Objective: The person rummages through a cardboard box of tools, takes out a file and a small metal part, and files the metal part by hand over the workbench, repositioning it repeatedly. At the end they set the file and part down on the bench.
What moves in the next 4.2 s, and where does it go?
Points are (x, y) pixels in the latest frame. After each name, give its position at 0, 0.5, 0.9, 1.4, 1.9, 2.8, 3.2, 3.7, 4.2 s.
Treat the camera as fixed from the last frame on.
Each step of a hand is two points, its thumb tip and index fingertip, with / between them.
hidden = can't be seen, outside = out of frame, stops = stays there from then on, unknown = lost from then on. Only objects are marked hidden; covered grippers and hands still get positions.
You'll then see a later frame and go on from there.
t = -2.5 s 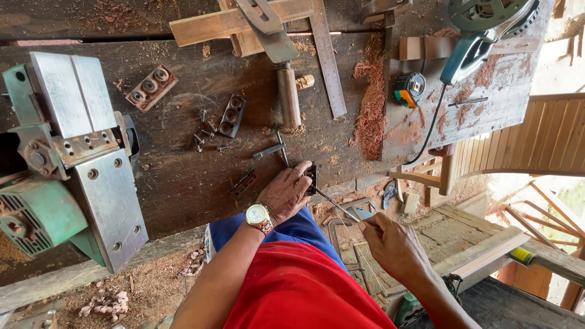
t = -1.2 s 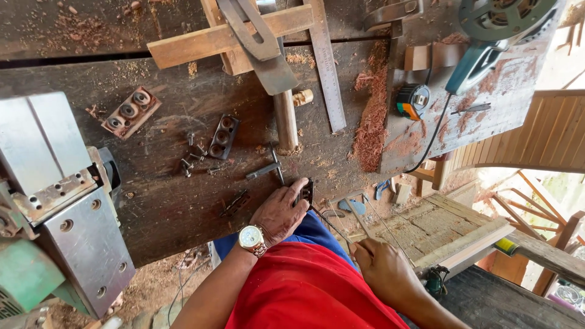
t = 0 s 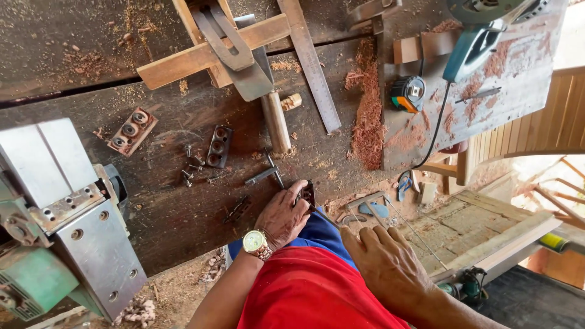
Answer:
long screwdriver with red handle: (336, 227) (333, 219) (358, 208) (318, 183) (331, 188) (316, 207) (316, 226) (365, 176) (371, 190)
dark blade-setting gauge block: (304, 195) (298, 193) (291, 194) (295, 196) (307, 199) (313, 215) (314, 223) (302, 226) (293, 244)
planer blade with rusty holder plate: (310, 196) (303, 195) (298, 195) (303, 194) (316, 199) (326, 221) (328, 230) (316, 226) (315, 238)
left hand: (307, 215)/(301, 208) (304, 214)/(298, 202) (299, 210)/(293, 199) (304, 216)/(299, 199) (318, 213)/(309, 192) (320, 218)/(322, 207) (321, 229)/(320, 207) (315, 231)/(311, 199) (312, 245)/(304, 212)
right hand: (355, 255)/(346, 225) (355, 242)/(346, 215) (370, 215)/(368, 205) (307, 208)/(310, 189) (320, 223)/(321, 199) (334, 245)/(327, 193) (337, 254)/(325, 202) (366, 232)/(360, 176) (377, 232)/(376, 200)

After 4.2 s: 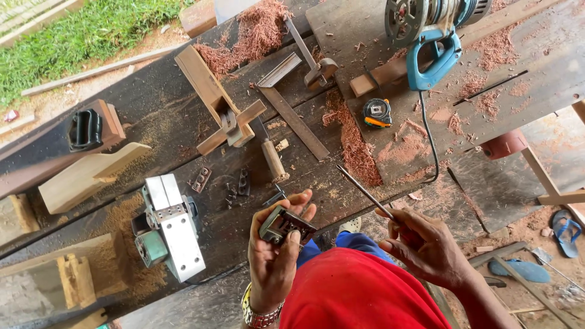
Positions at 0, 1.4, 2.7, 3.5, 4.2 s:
long screwdriver with red handle: (378, 205) (355, 254) stops
dark blade-setting gauge block: (278, 226) (260, 226) (266, 227) stops
planer blade with rusty holder plate: (296, 225) (272, 224) stops
left hand: (295, 231)/(287, 202) (285, 226)/(271, 201) stops
right hand: (382, 245)/(385, 215) (394, 285)/(386, 262) (391, 281)/(381, 260) (388, 279)/(388, 264) (375, 273)/(381, 247)

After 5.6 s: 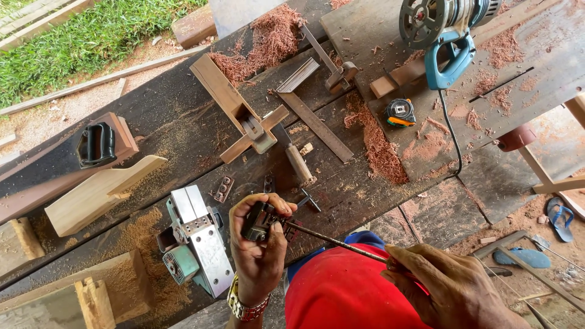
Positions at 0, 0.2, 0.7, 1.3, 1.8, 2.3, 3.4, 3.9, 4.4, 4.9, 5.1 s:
long screwdriver with red handle: (364, 253) (364, 253) (365, 254) (363, 259) (361, 261) (363, 260) (384, 210) (371, 217) (373, 217) (354, 222) (348, 223)
dark blade-setting gauge block: (257, 222) (258, 222) (257, 226) (258, 228) (259, 231) (258, 233) (365, 229) (385, 245) (383, 248) (349, 251) (334, 252)
planer blade with rusty holder plate: (277, 224) (277, 224) (275, 224) (272, 225) (272, 228) (274, 229) (369, 221) (387, 232) (386, 233) (361, 242) (349, 243)
left hand: (282, 223)/(266, 197) (282, 221)/(266, 197) (280, 225)/(265, 202) (282, 227)/(269, 203) (283, 229)/(270, 206) (282, 230)/(270, 208) (359, 220)/(357, 203) (380, 227)/(379, 214) (377, 227)/(380, 216) (339, 223)/(358, 223) (328, 226)/(346, 230)
right hand: (390, 279)/(390, 249) (388, 279)/(389, 249) (387, 279)/(391, 254) (386, 281)/(393, 268) (382, 282)/(387, 272) (391, 285)/(392, 264) (397, 228)/(390, 203) (401, 252)/(374, 209) (396, 255)/(372, 211) (367, 263)/(358, 218) (352, 264)/(351, 217)

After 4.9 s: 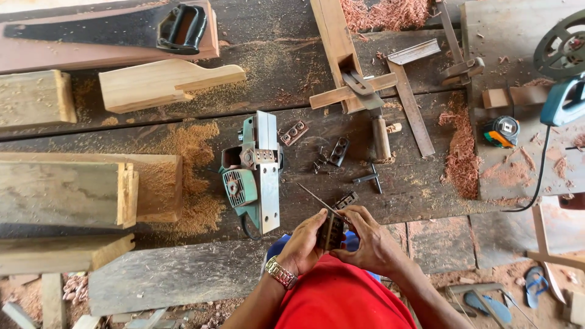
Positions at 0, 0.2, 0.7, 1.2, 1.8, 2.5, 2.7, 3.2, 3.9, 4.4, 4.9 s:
long screwdriver with red handle: (336, 212) (330, 211) (353, 195) (367, 185) (371, 177) (380, 175) (372, 170) (386, 163) (329, 148) (313, 148) (313, 145)
dark blade-setting gauge block: (325, 231) (310, 228) (301, 208) (295, 191) (285, 176) stops
planer blade with rusty holder plate: (335, 232) (317, 227) (359, 207) (367, 189) (375, 180) (374, 178) (359, 178) (347, 168) (302, 159) (295, 153) (292, 145)
left hand: (322, 209)/(339, 215) (310, 208)/(325, 218) (299, 212)/(297, 201) (302, 205)/(297, 194) (338, 203)/(341, 200) (340, 197)/(342, 194) (336, 194)/(336, 194) (243, 164)/(204, 160) (267, 175)/(250, 157) (284, 196)/(281, 183) (300, 199)/(301, 187)
right hand: (334, 252)/(341, 210) (320, 248)/(335, 207) (383, 224)/(339, 209) (346, 214)/(364, 192) (350, 209)/(375, 187) (372, 193)/(374, 191) (363, 192)/(367, 189) (376, 182)/(379, 180) (323, 167)/(325, 166) (310, 160)/(314, 158) (317, 161)/(320, 157)

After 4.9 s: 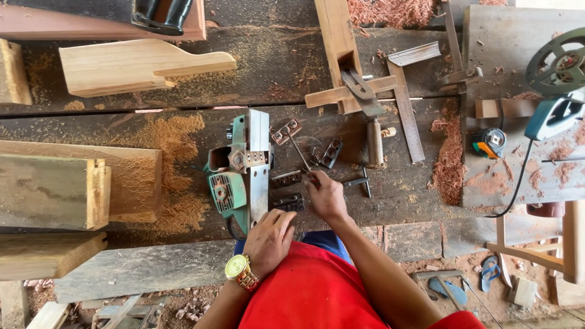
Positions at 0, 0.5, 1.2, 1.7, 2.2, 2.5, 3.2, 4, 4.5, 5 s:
long screwdriver with red handle: (305, 163) (326, 189) (330, 193) (379, 189) (386, 186) (386, 187) (386, 188) (419, 235) stops
dark blade-setting gauge block: (288, 203) (291, 201) (294, 200) (340, 213) (363, 206) (365, 206) (373, 200) (380, 204) (378, 199) (378, 198)
planer blade with rusty holder plate: (329, 213) (329, 213) (363, 211) (387, 210) (397, 205) (393, 205) (395, 203) (399, 202) (392, 195) (388, 193)
left hand: (293, 227)/(294, 213) (286, 208)/(290, 190) (277, 199)/(279, 190) (334, 211)/(332, 203) (359, 212)/(359, 197) (363, 211)/(360, 198) (367, 214)/(355, 186) (369, 223)/(378, 188) stops
right hand: (308, 181)/(312, 176) (339, 202)/(336, 191) (341, 207)/(343, 202) (373, 210)/(369, 206) (375, 204)/(377, 203) (374, 205)/(373, 203) (376, 202)/(377, 201) (428, 248)/(426, 236) stops

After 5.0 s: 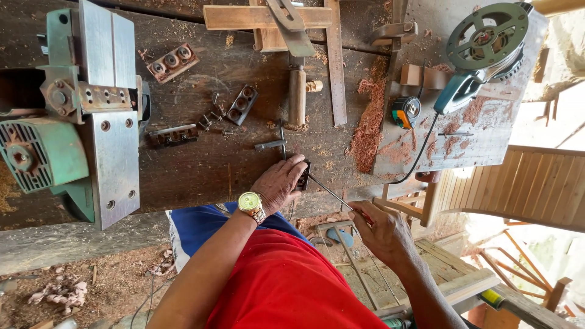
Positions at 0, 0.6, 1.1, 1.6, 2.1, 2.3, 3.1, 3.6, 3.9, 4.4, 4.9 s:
long screwdriver with red handle: (345, 203) (346, 199) (348, 192) (345, 197) (339, 193) (340, 192) (350, 172) (345, 193) stops
dark blade-setting gauge block: (301, 175) (303, 174) (307, 168) (308, 161) (305, 162) (305, 163) (304, 161) stops
planer blade with rusty holder plate: (305, 176) (307, 175) (311, 169) (312, 163) (310, 163) (310, 164) (309, 163) (309, 160) stops
left hand: (299, 195)/(304, 164) (301, 193)/(307, 164) (304, 185)/(308, 161) (305, 176)/(301, 170) (303, 178)/(297, 175) (303, 178)/(299, 172) (303, 180)/(300, 170) (302, 178)/(299, 168) stops
right hand: (353, 214)/(352, 204) (360, 207)/(363, 198) (368, 197)/(357, 212) (356, 203)/(358, 222) (354, 205)/(358, 217) (354, 205)/(358, 215) (363, 188)/(362, 175) (359, 203)/(361, 202) stops

